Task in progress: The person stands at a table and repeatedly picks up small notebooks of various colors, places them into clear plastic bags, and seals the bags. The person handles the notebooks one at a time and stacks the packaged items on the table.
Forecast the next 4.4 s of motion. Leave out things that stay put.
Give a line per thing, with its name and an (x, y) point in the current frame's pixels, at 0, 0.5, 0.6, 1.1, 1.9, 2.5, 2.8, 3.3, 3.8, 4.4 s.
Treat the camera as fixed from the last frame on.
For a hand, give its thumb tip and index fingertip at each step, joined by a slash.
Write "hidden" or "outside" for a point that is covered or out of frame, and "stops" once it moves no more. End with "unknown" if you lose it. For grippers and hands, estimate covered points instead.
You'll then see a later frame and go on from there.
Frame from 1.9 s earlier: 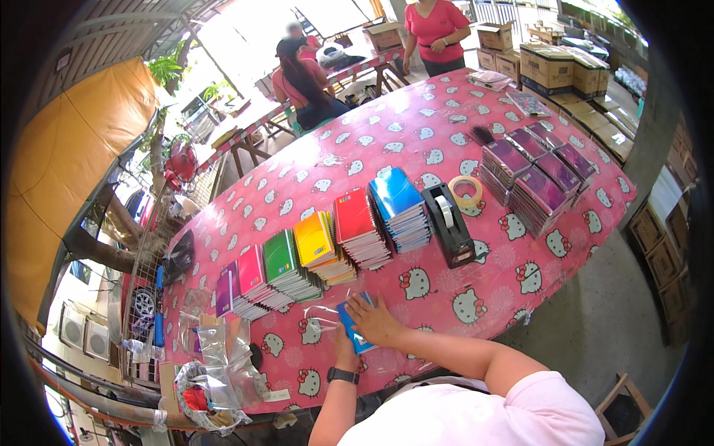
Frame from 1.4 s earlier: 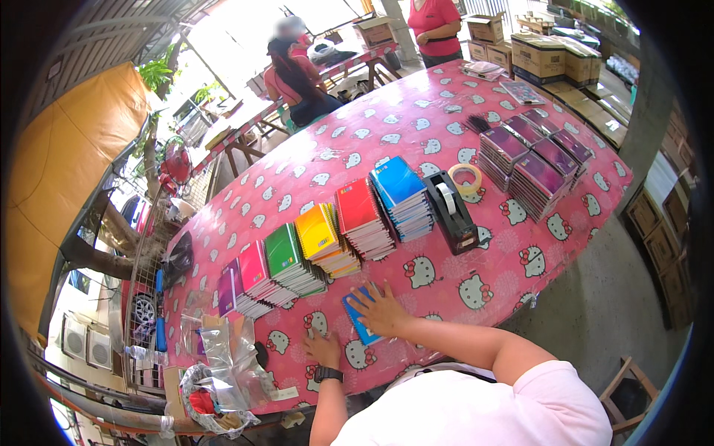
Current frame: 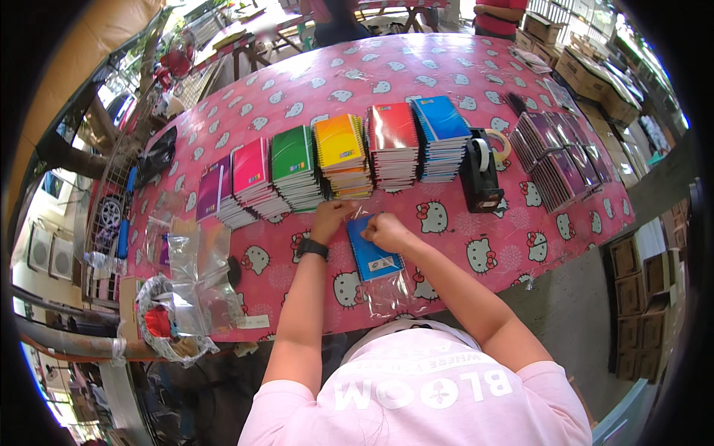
stack of small spiral notebooks in clear plastic wrap: (374, 246) (376, 246) (377, 245) (380, 248) (378, 245) (377, 246) (380, 244) (378, 246) (379, 261) (376, 254)
left hand: (349, 204)/(349, 204) (362, 261)/(351, 235) (365, 260)/(350, 231) (375, 262)/(363, 232) (383, 261)/(372, 225) (382, 262)/(371, 226) (385, 262)/(372, 223) (371, 277)/(348, 240) (393, 281)/(357, 239) (376, 273)/(351, 244)
right hand: (361, 235)/(371, 235) (388, 261)/(372, 232) (391, 266)/(379, 223) (379, 276)/(372, 226) (495, 180)/(506, 170) (424, 227)/(426, 223) (380, 249)/(393, 225) (410, 270)/(406, 226) (400, 279)/(392, 228) (395, 268)/(396, 233)

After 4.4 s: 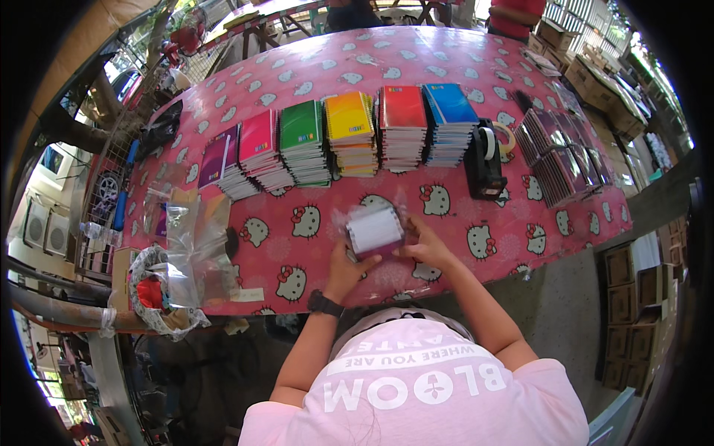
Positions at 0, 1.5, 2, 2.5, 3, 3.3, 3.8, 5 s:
stack of small spiral notebooks in clear plastic wrap: (375, 233) (380, 219) (378, 237) (381, 241) (371, 236) (377, 241) stops
left hand: (374, 251)/(350, 222) (374, 222)/(371, 225) (348, 235)/(355, 213) (359, 221)/(361, 220) (379, 263)/(356, 215) (367, 251)/(360, 237) (350, 245)/(344, 235) (360, 200)/(361, 176)
right hand: (394, 247)/(395, 213) (395, 214)/(398, 214) (394, 225)/(387, 213) (393, 216)/(391, 214) (383, 257)/(386, 213) (392, 247)/(391, 228) (394, 257)/(387, 209) (398, 265)/(398, 210)

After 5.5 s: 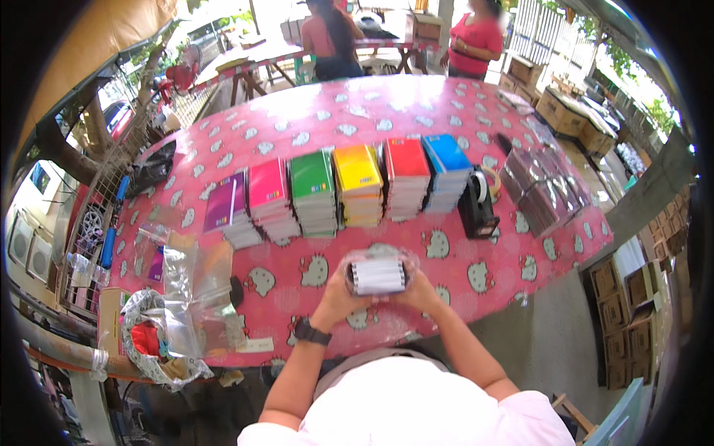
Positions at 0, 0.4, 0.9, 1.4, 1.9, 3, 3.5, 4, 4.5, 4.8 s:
left hand: (378, 300)/(364, 258) (353, 314)/(347, 281) (352, 298)/(352, 290) (337, 303)/(367, 282) (340, 310)/(371, 284) (348, 316)/(370, 284) (351, 317)/(376, 286) (357, 311)/(357, 268) (369, 260)/(371, 254) (341, 270)/(338, 243)
right hand: (384, 301)/(391, 258) (387, 309)/(384, 281) (390, 314)/(370, 291) (397, 319)/(365, 295) (388, 320)/(363, 294) (488, 226)/(488, 229) (383, 255)/(389, 260) (400, 266)/(410, 260) (386, 251)/(381, 241) (378, 271)/(378, 260)

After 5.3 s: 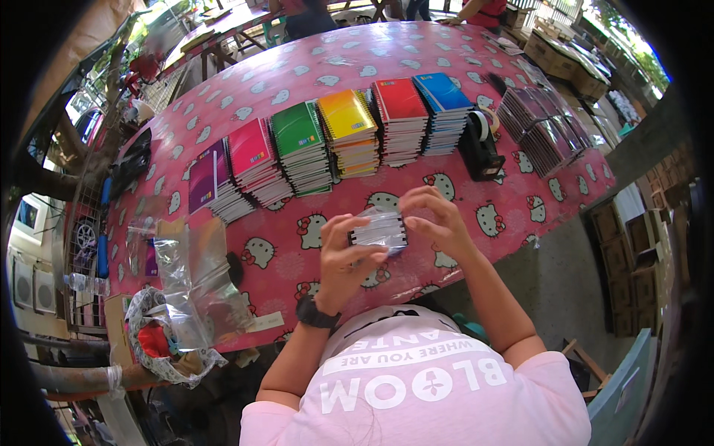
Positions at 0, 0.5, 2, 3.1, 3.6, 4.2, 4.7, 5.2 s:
left hand: (378, 253)/(375, 233) (366, 236)/(362, 206) (371, 255)/(374, 232) (377, 255)/(380, 235) (376, 250)/(381, 237) (379, 252)/(382, 230) (375, 254)/(365, 213) (389, 276)/(390, 249)
right hand: (401, 230)/(399, 212) (388, 226)/(382, 208) (392, 252)/(382, 232) (489, 186)/(488, 190) (397, 220)/(402, 231) (387, 241)/(395, 250) (389, 252)/(394, 258) (417, 238)/(390, 244)

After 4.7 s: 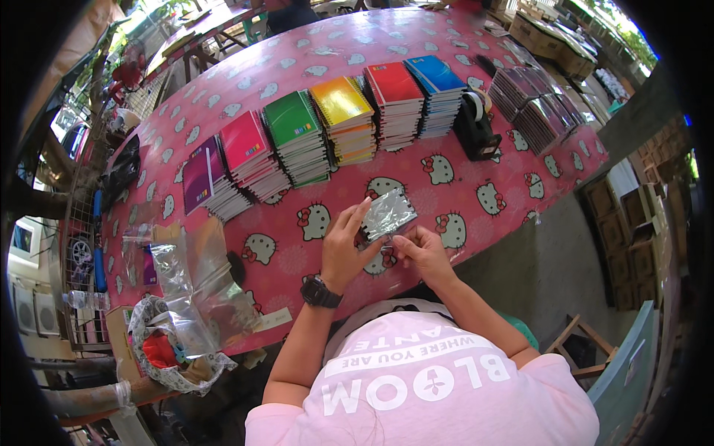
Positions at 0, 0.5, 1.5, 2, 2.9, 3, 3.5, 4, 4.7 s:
stack of small spiral notebooks in clear plastic wrap: (387, 216) (390, 222) (385, 241) (384, 237) stops
left hand: (380, 239)/(368, 198) (396, 261)/(396, 232) (361, 222)/(355, 209) (387, 256)/(380, 243) (370, 286)/(372, 239) (370, 284)/(377, 238) (375, 271)/(373, 236) (368, 288)/(366, 250) (383, 274)/(391, 235)
right hand: (395, 236)/(400, 242) (420, 220)/(394, 229) (403, 219)/(406, 210) (396, 211)/(398, 199) (422, 269)/(386, 257) (421, 271)/(383, 260) (408, 266)/(378, 252) (407, 247)/(390, 238) (411, 275)/(381, 259)

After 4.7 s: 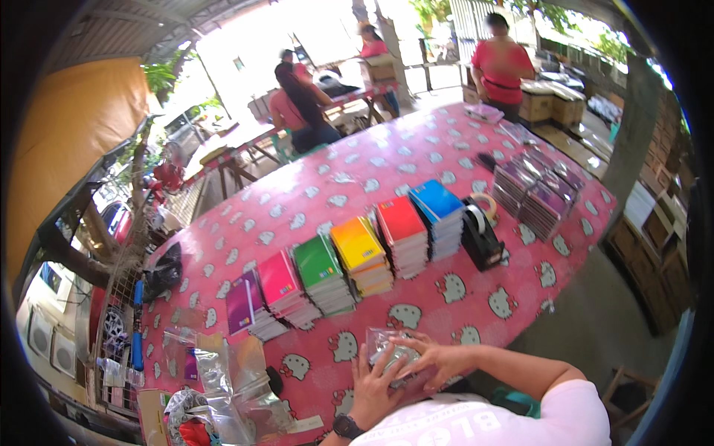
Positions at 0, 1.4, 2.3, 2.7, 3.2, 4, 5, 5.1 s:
left hand: (403, 389)/(406, 357) (402, 389)/(407, 355) (396, 372)/(351, 342) (401, 375)/(394, 355) (391, 365)/(384, 355) (411, 381)/(396, 360) stops
right hand: (426, 388)/(397, 378) (393, 338)/(408, 337) (393, 343)/(390, 342) (406, 373)/(392, 345) (398, 369)/(404, 362) (390, 348)/(392, 344) (475, 274)/(477, 280) (444, 292)/(447, 297)

